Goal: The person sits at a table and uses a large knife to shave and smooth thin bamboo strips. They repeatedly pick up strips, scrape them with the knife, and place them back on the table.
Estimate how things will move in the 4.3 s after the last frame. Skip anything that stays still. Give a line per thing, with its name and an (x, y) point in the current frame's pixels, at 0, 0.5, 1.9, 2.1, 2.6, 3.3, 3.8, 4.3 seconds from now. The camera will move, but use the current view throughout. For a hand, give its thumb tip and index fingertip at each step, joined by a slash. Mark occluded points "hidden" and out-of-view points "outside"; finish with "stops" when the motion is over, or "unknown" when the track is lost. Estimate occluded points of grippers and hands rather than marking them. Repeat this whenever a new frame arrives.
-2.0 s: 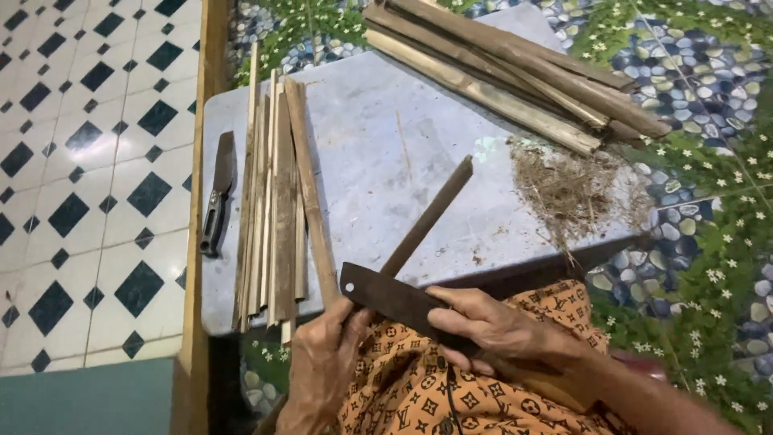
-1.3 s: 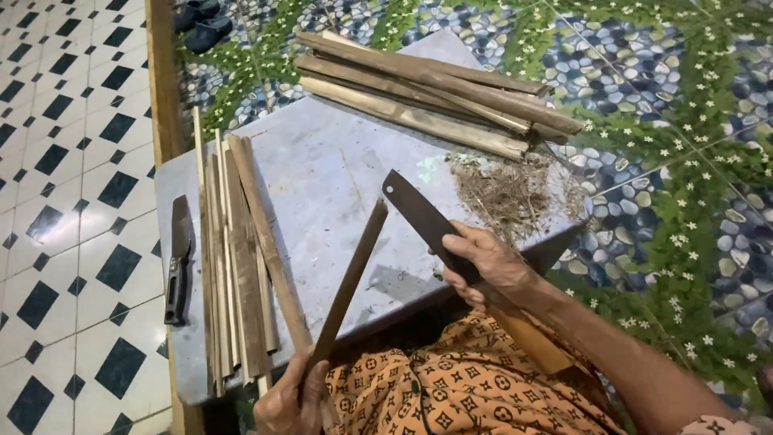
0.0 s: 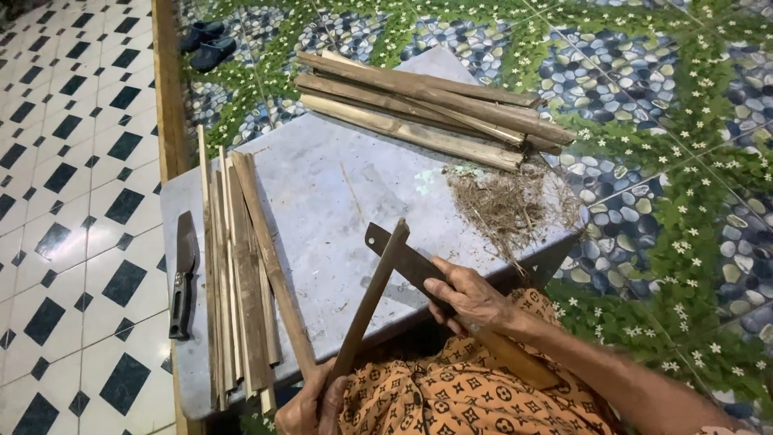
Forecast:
large wooden-handled knife: (425, 275) (451, 235) (429, 269) (427, 269) (428, 267) (430, 265) (470, 222) (532, 197)
flat bamboo strip: (358, 329) (326, 323) (335, 321) (339, 321) (343, 320) (314, 318) (238, 277) (209, 291)
left hand: (342, 376)/(340, 352) (320, 370)/(311, 348) (328, 366)/(315, 343) (332, 367)/(322, 343) (335, 366)/(321, 345) (307, 360)/(299, 342) (240, 321)/(245, 318) (222, 325)/(230, 321)
right hand: (428, 282)/(421, 249) (448, 240)/(435, 239) (432, 275)/(416, 242) (428, 279)/(414, 249) (427, 277)/(413, 245) (435, 273)/(422, 244) (473, 233)/(459, 220) (530, 205)/(518, 182)

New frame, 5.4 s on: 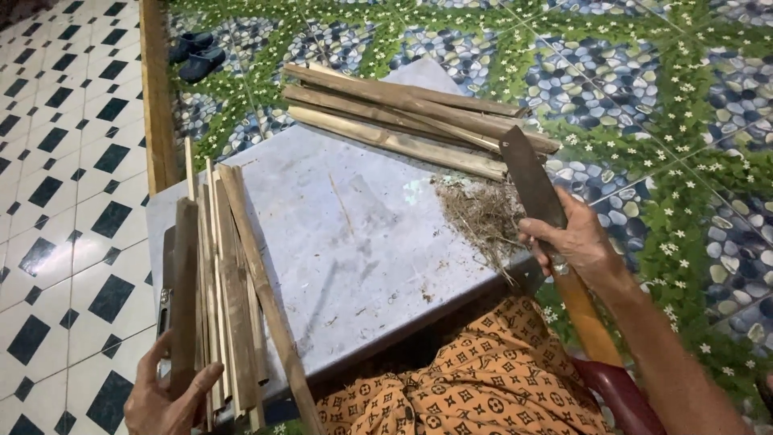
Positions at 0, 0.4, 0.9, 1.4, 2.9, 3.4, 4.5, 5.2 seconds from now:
large wooden-handled knife: (543, 208) (542, 202) (480, 235) (366, 377) (405, 274) (389, 315) (408, 290) (368, 368)
flat bamboo strip: (184, 332) (176, 330) (283, 317) (349, 322) (304, 339) (328, 345) (321, 341) (357, 324)
left hand: (218, 353)/(167, 331) (199, 357)/(167, 345) (276, 373)/(279, 348) (324, 383)/(318, 386) (304, 370)/(290, 346) (322, 374)/(313, 350) (309, 376)/(295, 347) (333, 380)/(331, 381)
right hand: (523, 222)/(530, 189) (530, 212)/(533, 188) (488, 244)/(464, 225) (372, 377)/(349, 386) (409, 287)/(396, 285) (393, 315)/(374, 318) (411, 293)/(391, 285) (379, 372)/(351, 345)

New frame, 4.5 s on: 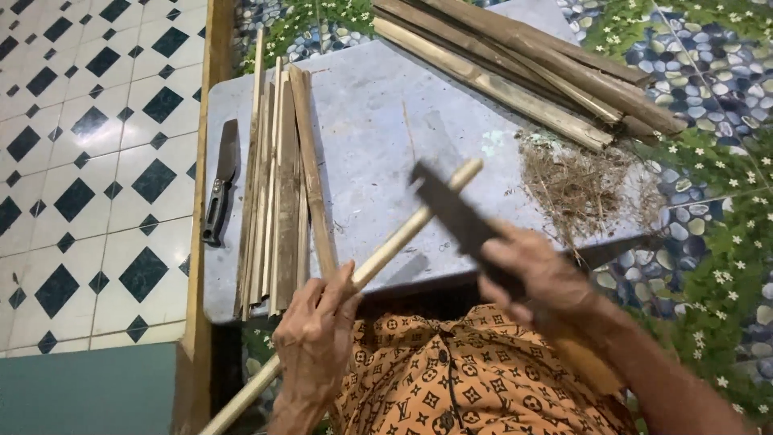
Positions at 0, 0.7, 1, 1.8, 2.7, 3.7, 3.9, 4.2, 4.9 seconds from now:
large wooden-handled knife: (479, 238) (422, 302) (435, 288) (420, 309) (518, 202) (490, 229) (549, 185) (436, 288) (495, 228)
flat bamboo strip: (372, 266) (410, 259) (420, 248) (408, 263) (395, 284) (384, 286) (360, 282) (414, 246) (371, 277)
left hand: (353, 295)/(345, 264) (377, 305)/(371, 306) (375, 310)/(370, 291) (368, 317)/(367, 288) (367, 322)/(368, 295) (366, 319)/(353, 294) (344, 316)/(331, 296) (371, 298)/(357, 280) (355, 310)/(345, 289)
right hand: (486, 240)/(458, 229) (437, 309)/(405, 277) (449, 296)/(414, 268) (432, 301)/(405, 268) (521, 208)/(500, 171) (505, 236)/(485, 208) (551, 193)/(523, 174) (451, 290)/(418, 280) (497, 244)/(478, 219)

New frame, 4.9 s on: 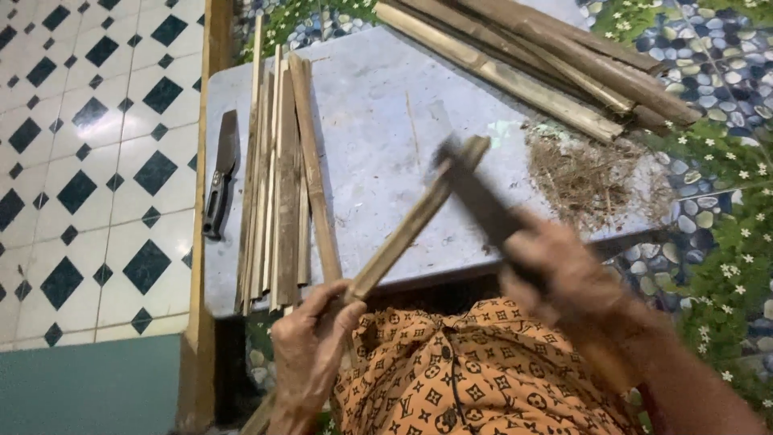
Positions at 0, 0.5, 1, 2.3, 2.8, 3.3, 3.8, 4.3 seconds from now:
large wooden-handled knife: (501, 225) (464, 265) (442, 277) (500, 215) (511, 207) (494, 220) (505, 203) (436, 296)
flat bamboo strip: (373, 273) (389, 283) (387, 292) (384, 288) (378, 273) (385, 276) (301, 248) (404, 240)
left hand: (357, 307)/(347, 286) (368, 316)/(358, 289) (371, 320)/(362, 292) (360, 327)/(353, 300) (363, 309)/(362, 289) (365, 316)/(360, 290) (311, 288)/(304, 247) (374, 313)/(369, 287)
right hand: (503, 241)/(484, 215) (483, 269)/(453, 258) (452, 288)/(424, 283) (503, 231)/(474, 217) (518, 217)/(490, 201) (504, 224)/(475, 211) (511, 210)/(491, 201) (450, 301)/(420, 291)

